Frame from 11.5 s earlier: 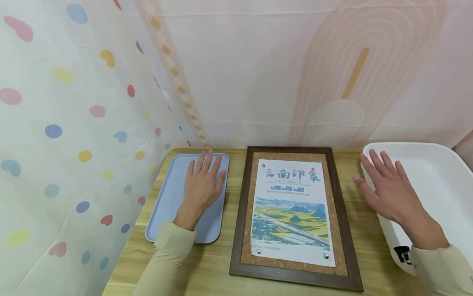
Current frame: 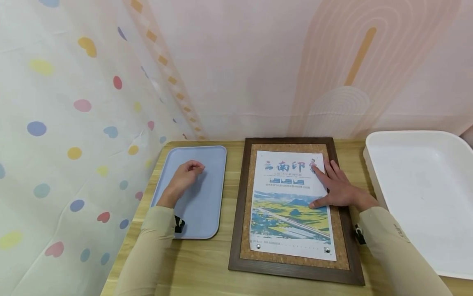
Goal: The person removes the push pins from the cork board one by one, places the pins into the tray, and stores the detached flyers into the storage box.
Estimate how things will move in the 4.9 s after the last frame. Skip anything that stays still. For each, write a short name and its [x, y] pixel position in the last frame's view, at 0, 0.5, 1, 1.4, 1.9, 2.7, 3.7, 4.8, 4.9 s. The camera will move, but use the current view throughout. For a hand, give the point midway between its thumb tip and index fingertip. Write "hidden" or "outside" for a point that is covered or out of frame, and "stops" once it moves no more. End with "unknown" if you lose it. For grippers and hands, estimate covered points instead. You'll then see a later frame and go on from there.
left hand: [193, 168] [186, 169] [186, 171] [186, 171] [187, 171] [187, 169] [212, 169] [249, 212] [250, 214]

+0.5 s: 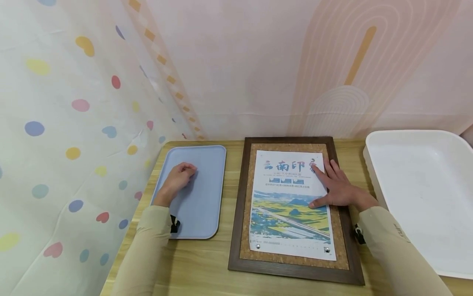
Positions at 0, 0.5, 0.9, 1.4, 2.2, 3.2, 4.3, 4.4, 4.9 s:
left hand: [185, 169] [185, 171] [185, 171] [186, 171] [186, 169] [212, 168] [248, 212] [249, 214] [254, 231]

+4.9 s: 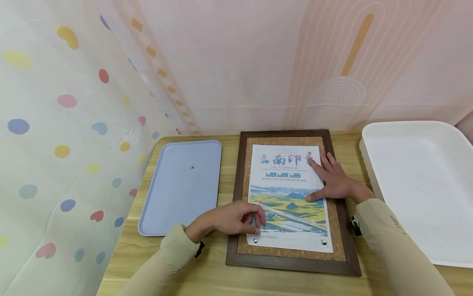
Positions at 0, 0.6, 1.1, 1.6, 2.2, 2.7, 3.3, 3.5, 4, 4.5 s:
left hand: [251, 227] [250, 236] [248, 239] stops

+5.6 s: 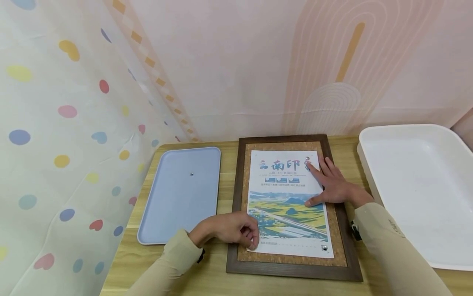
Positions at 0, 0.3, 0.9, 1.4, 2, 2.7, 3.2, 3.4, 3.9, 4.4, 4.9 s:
left hand: [244, 246] [244, 245] [246, 244] [248, 239] [248, 233] [230, 211] [223, 206] [221, 203] [212, 196] [201, 190] [189, 186]

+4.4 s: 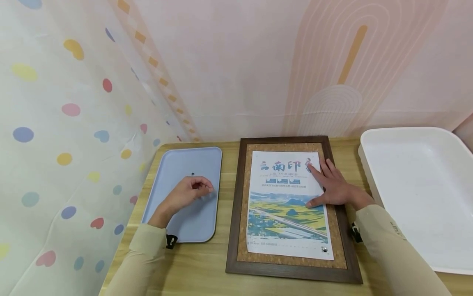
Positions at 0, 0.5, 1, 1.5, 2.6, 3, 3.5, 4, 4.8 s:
left hand: [201, 189] [189, 186] [181, 182] [175, 179] [175, 174] stops

